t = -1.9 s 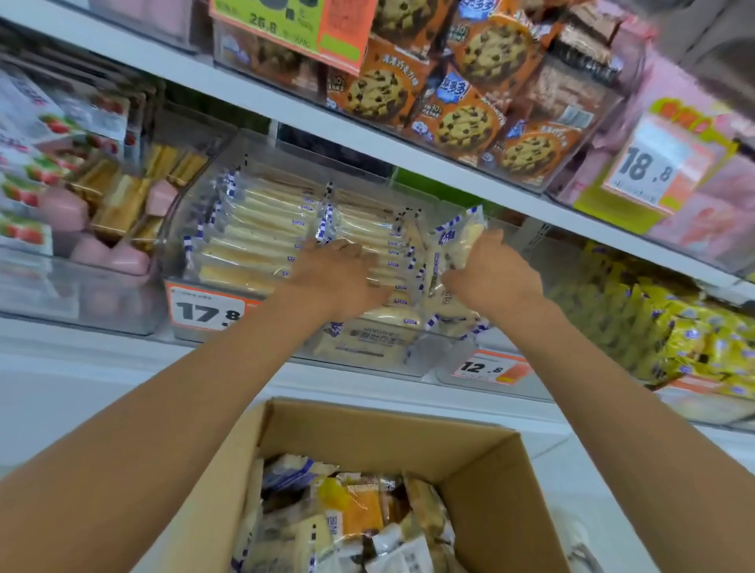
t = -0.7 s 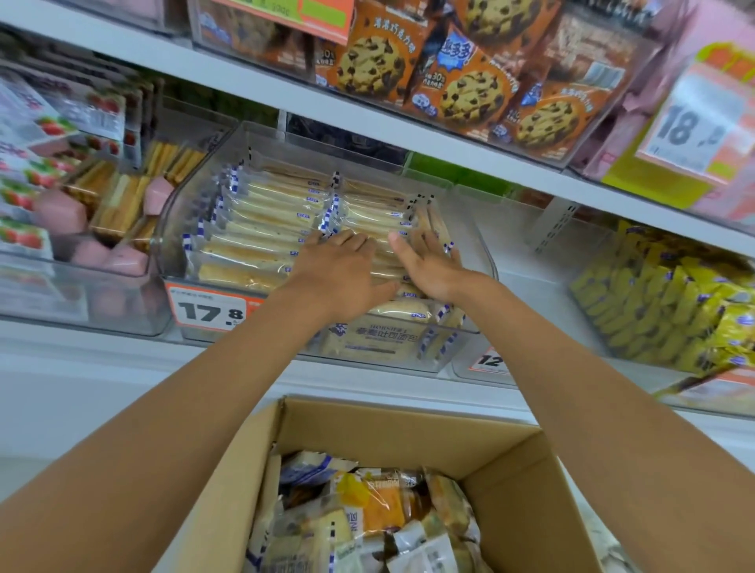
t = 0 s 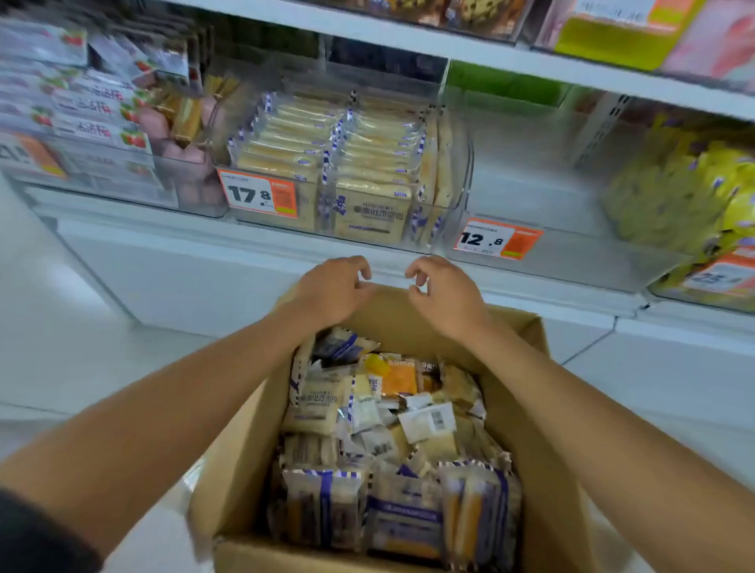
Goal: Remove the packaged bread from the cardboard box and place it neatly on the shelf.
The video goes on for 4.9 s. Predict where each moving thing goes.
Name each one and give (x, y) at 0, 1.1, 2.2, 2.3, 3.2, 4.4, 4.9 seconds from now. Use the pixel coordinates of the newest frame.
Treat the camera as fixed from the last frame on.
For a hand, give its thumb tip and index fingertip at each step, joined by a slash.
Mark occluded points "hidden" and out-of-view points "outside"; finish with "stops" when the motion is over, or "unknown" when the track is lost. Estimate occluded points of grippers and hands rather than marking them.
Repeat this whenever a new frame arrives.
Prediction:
toast bread packet with blue-striped edges: (319, 402) (399, 381) (382, 333) (375, 328) (343, 138) (307, 69) (310, 64)
toast bread packet with blue-striped edges: hidden (355, 352) (368, 354) (365, 358) (339, 148) (309, 77) (311, 71)
left hand: (372, 284)/(367, 281) (385, 361)/(354, 334) (380, 313)/(385, 335) (390, 328)/(379, 339) (241, 105)/(234, 109) (235, 99)/(234, 95) (235, 100)/(233, 95)
right hand: (413, 284)/(407, 276) (411, 376)/(407, 374) (381, 361)/(380, 336) (380, 364)/(374, 337) (337, 141)/(354, 138) (289, 92)/(296, 33) (286, 96)/(289, 29)

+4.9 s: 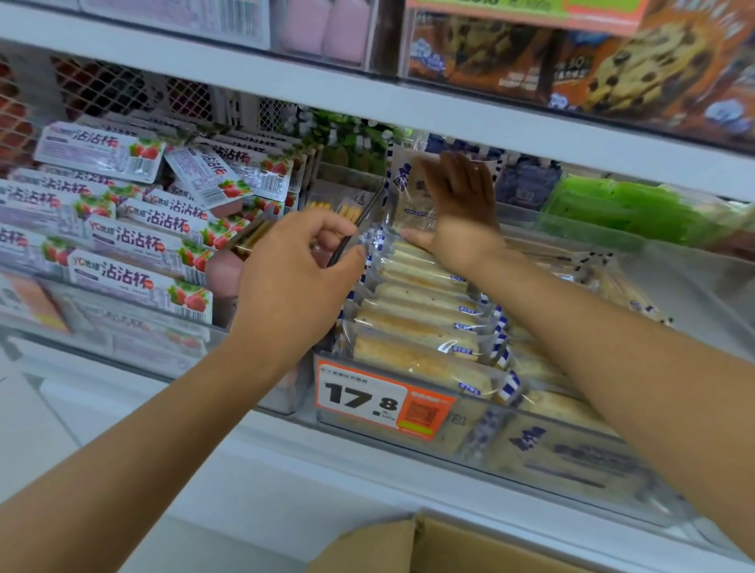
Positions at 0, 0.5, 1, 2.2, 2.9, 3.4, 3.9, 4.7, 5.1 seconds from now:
toast bread packet with blue-striped edges: (439, 193) (442, 197) (455, 195) stops
toast bread packet with blue-striped edges: outside outside outside outside outside outside outside (433, 226) (443, 197)
toast bread packet with blue-striped edges: hidden hidden hidden hidden outside outside outside (429, 236) (439, 207)
left hand: (358, 240)/(358, 235) (359, 239)/(359, 231) outside outside outside outside outside (399, 216)/(363, 213) (394, 229)/(396, 136)
right hand: (401, 228)/(421, 154) (406, 232)/(416, 161) outside outside outside outside outside (448, 205)/(461, 218) (432, 235)/(491, 158)

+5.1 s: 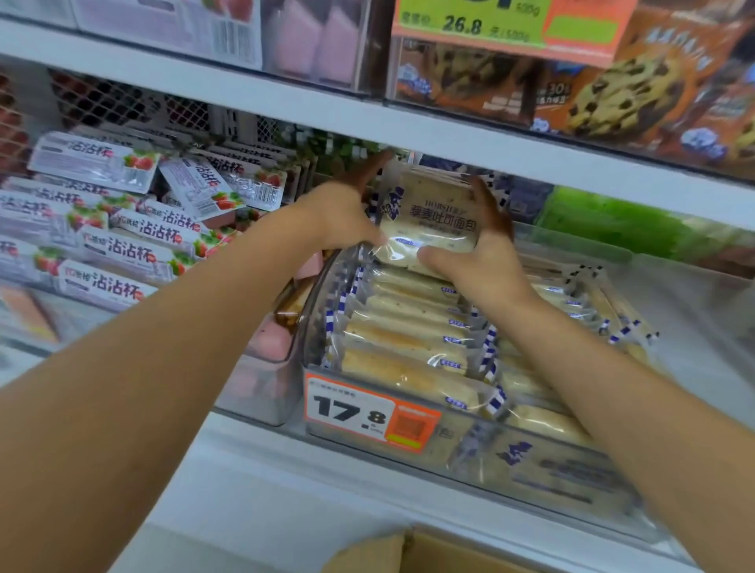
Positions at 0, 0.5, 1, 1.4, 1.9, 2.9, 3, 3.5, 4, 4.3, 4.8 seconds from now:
toast bread packet with blue-striped edges: (434, 210) (429, 213) (429, 241) stops
toast bread packet with blue-striped edges: (431, 220) (426, 227) (427, 254) stops
toast bread packet with blue-striped edges: outside outside outside outside outside outside outside outside outside outside (581, 378)
toast bread packet with blue-striped edges: outside outside outside outside outside outside outside outside outside outside (625, 438)
left hand: (386, 241)/(389, 150) (391, 259)/(364, 221) (459, 470)/(447, 473) outside outside outside outside outside outside outside (485, 384)/(438, 360)
right hand: (423, 247)/(481, 173) (417, 266)/(490, 181) (581, 458)/(569, 456) outside outside outside outside outside outside outside (582, 393)/(572, 403)

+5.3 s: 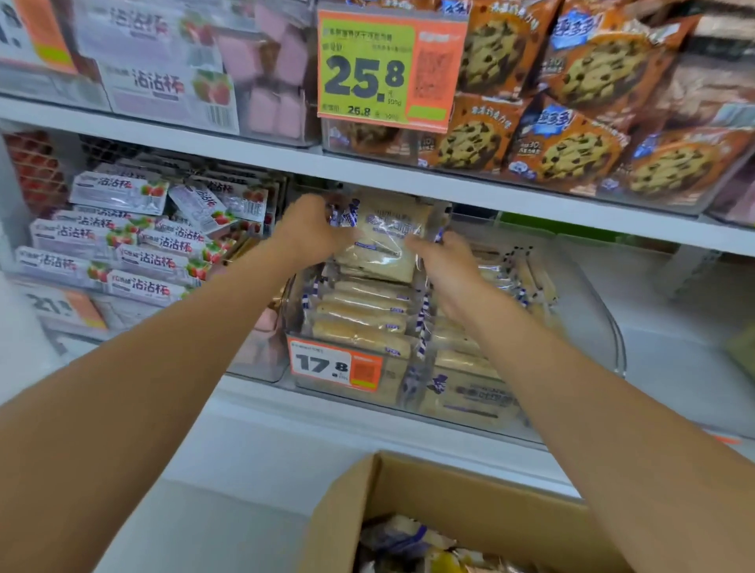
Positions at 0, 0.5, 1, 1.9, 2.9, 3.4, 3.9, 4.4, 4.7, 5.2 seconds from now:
toast bread packet with blue-striped edges: (382, 230) (376, 239) (376, 248) (376, 248) (376, 248) (376, 248) (376, 248) (376, 248) (376, 248) hidden
toast bread packet with blue-striped edges: (380, 240) (373, 248) (373, 257) (373, 257) (373, 257) (373, 257) (373, 257) (373, 257) (373, 257) hidden
toast bread packet with blue-striped edges: (405, 538) (405, 538) (405, 538) outside outside outside outside (495, 552) (425, 327) (380, 246)
toast bread packet with blue-striped edges: hidden hidden hidden hidden hidden outside outside (488, 570) (420, 344) (376, 258)
left hand: (360, 232)/(333, 236) (350, 251)/(312, 211) (473, 538)/(457, 521) outside outside outside outside outside/(432, 500) (402, 355)/(350, 285) (355, 263)/(311, 188)
right hand: (405, 233)/(418, 232) (398, 253)/(411, 261) (502, 541)/(488, 514) outside outside outside outside outside/(515, 552) (445, 363)/(466, 340) (390, 293)/(412, 273)

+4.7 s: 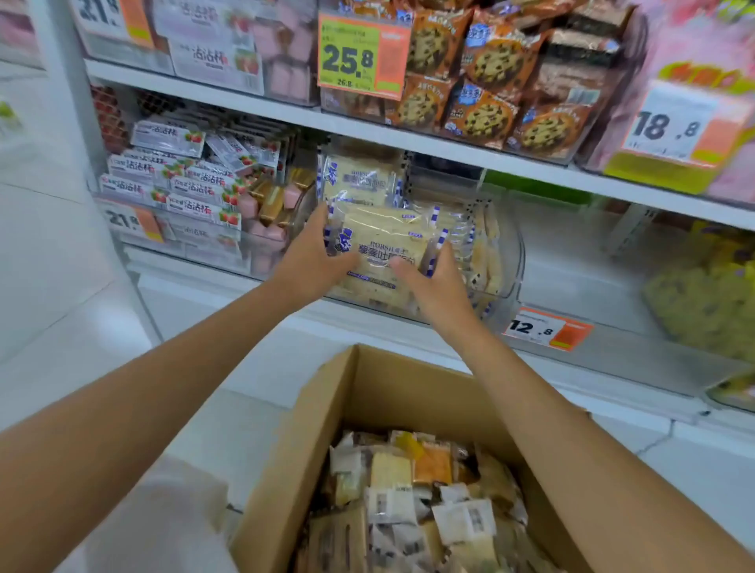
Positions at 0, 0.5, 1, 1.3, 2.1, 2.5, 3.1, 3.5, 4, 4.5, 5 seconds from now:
toast bread packet with blue-striped edges: (385, 236) (362, 188) (359, 193) (352, 204) stops
toast bread packet with blue-striped edges: (381, 248) (360, 198) (357, 202) (347, 210) stops
toast bread packet with blue-striped edges: outside outside outside outside (487, 516) (474, 504) (422, 489) (417, 464) (424, 464) (449, 443) (466, 310)
toast bread packet with blue-striped edges: outside outside outside outside outside outside (497, 550) (448, 480) (458, 471) (450, 450) (462, 317)
left hand: (367, 251)/(337, 209) (343, 199)/(313, 142) (345, 223)/(309, 161) (397, 330)/(385, 327) (439, 473)/(423, 505) (443, 512)/(434, 491) (405, 492)/(396, 471) (421, 468)/(413, 463) (431, 474)/(422, 457) (436, 445)/(442, 438) (401, 242)/(403, 253)
right hand: (393, 256)/(414, 250) (368, 223)/(386, 210) (370, 228)/(412, 194) (436, 347)/(434, 328) (479, 530)/(489, 526) (489, 523)/(490, 492) (495, 517)/(506, 528) (448, 479)/(439, 459) (452, 477)/(453, 432) (434, 428)/(456, 410) (450, 299)/(461, 286)

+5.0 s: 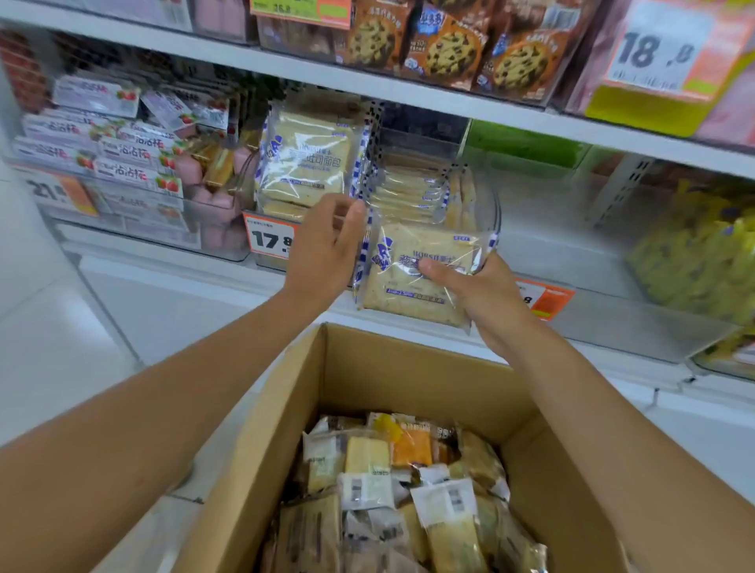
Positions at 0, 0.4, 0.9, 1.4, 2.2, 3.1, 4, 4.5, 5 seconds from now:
toast bread packet with blue-striped edges: (422, 266) (415, 150) (409, 131) (407, 135) (412, 134) hidden hidden hidden hidden
toast bread packet with blue-striped edges: (419, 275) (411, 157) (406, 137) (402, 140) (407, 139) hidden hidden hidden hidden
toast bread packet with blue-striped edges: (309, 534) hidden hidden hidden hidden (312, 549) (410, 470) (339, 457) (392, 476)
toast bread packet with blue-striped edges: outside outside outside outside outside outside outside outside (416, 488)
left hand: (358, 200)/(363, 214) (356, 170)/(336, 126) (356, 171)/(337, 128) (356, 172)/(336, 132) (345, 163)/(338, 124) (345, 501)/(342, 472) (386, 482)/(375, 472) (335, 443)/(330, 434) (407, 472)/(400, 467)
right hand: (416, 264)/(431, 251) (413, 139)/(447, 149) (405, 128)/(450, 123) (393, 154)/(434, 108) (394, 162)/(422, 112) (444, 541)/(433, 525) (410, 498)/(407, 470) (373, 571)/(375, 554) (446, 502)/(440, 487)

